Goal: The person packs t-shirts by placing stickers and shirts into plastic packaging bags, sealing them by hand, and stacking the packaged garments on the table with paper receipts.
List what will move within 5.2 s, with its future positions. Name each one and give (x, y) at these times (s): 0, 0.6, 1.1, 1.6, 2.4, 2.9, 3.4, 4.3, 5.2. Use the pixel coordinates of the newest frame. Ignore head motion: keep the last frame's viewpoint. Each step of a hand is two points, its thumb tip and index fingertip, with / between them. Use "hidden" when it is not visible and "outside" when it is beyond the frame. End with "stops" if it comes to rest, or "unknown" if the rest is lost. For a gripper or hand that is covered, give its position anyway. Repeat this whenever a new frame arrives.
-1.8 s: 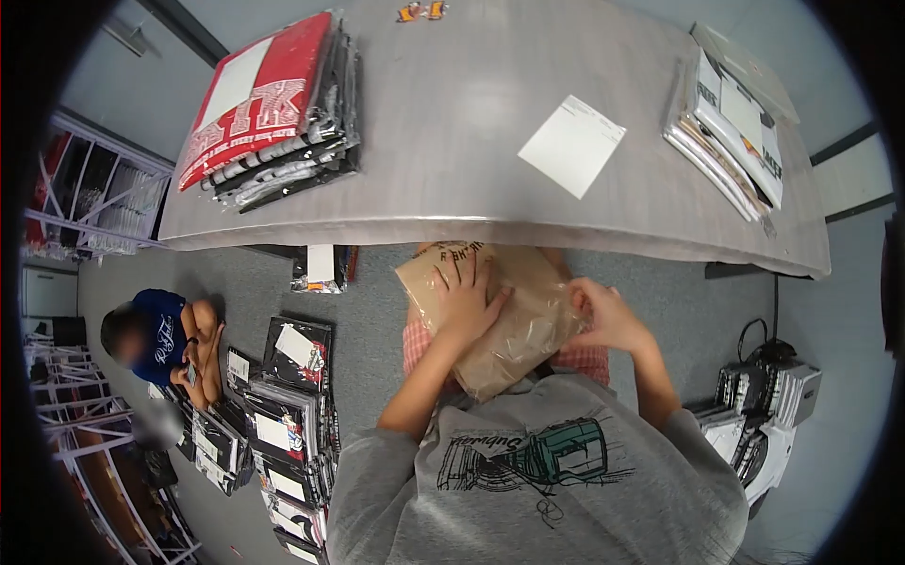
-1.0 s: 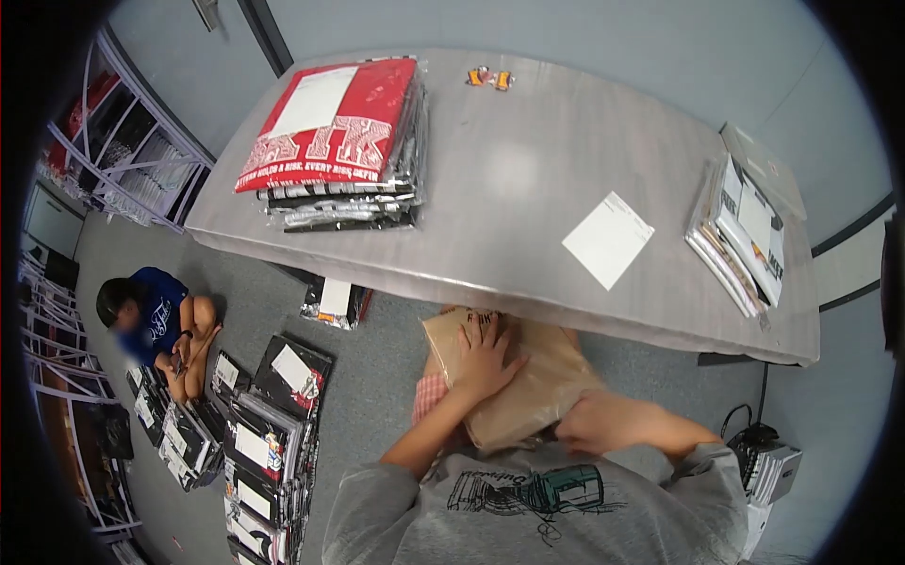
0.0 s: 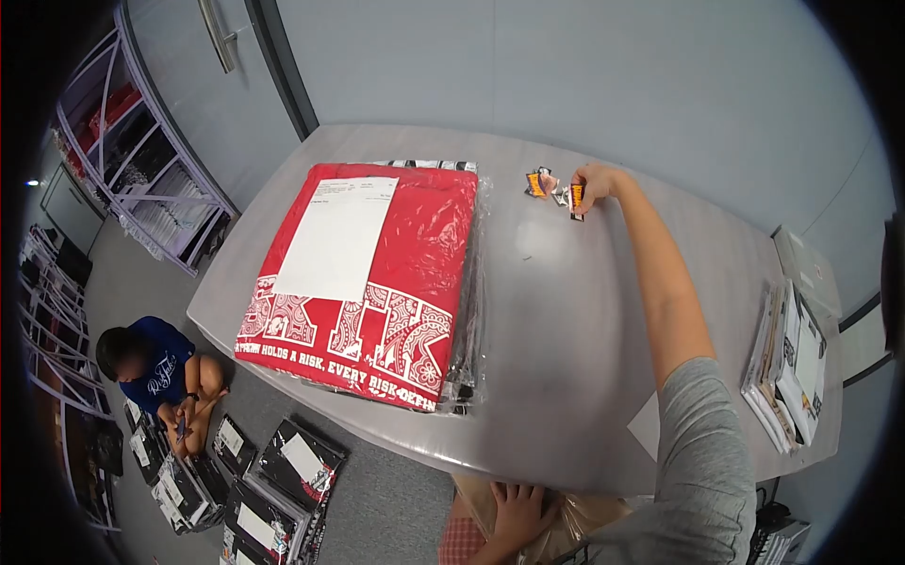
tan t-shirt in clear plastic bag: (549, 523) (545, 531) (551, 541) outside outside outside (752, 491) (626, 412) hidden
bunch of colorful stickers: (573, 198) (583, 255) (629, 559) outside hidden hidden hidden hidden hidden
left hand: (561, 502)/(541, 477) (576, 536)/(562, 503) outside outside outside outside unknown
right hand: (579, 215)/(574, 190) (585, 265)/(582, 244) (636, 549)/(630, 540) outside (658, 564)/(654, 552) outside unknown

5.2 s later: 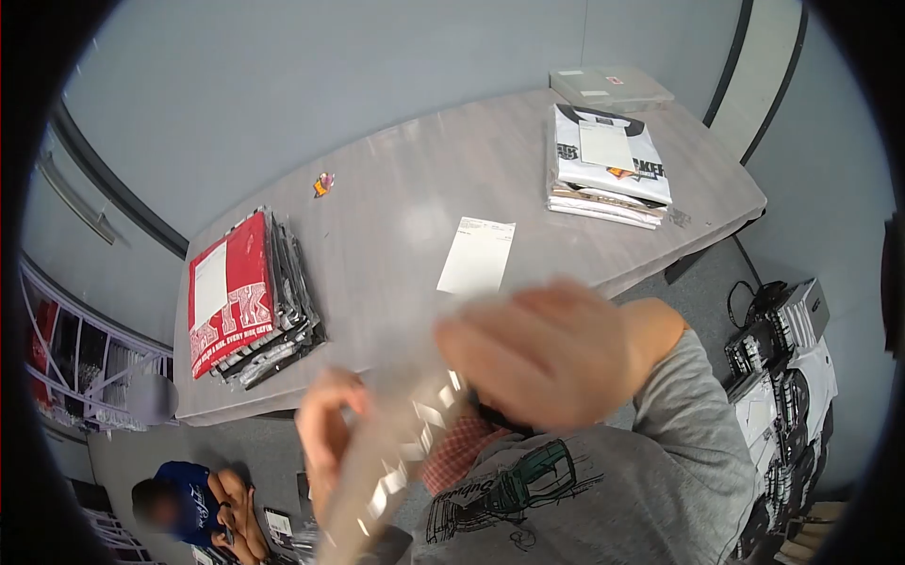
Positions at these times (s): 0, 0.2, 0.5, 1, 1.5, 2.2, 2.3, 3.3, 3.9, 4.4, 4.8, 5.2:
tan t-shirt in clear plastic bag: (396, 445) (494, 500) (591, 481) (594, 490) (589, 493) (563, 476) (561, 466) (605, 93) (613, 137) (603, 140) stops
white paper receipt: (477, 257) (477, 257) (477, 257) (477, 257) (477, 257) (477, 257) (477, 257) (477, 257) (477, 257) (477, 258) (499, 278) (513, 279)
left hand: (365, 461)/(363, 391) (470, 473)/(491, 424) outside/(602, 481) (477, 564)/(625, 488) unknown
right hand: (481, 360)/(458, 331) (565, 457)/(542, 448) (726, 346)/(702, 393) (554, 432)/(488, 446) (540, 440)/(484, 435) (603, 344)/(567, 345) (694, 411)/(624, 378) (666, 148)/(670, 127) (617, 168)/(605, 168) (603, 182)/(604, 195) (526, 343)/(508, 310) (554, 298)/(548, 295)

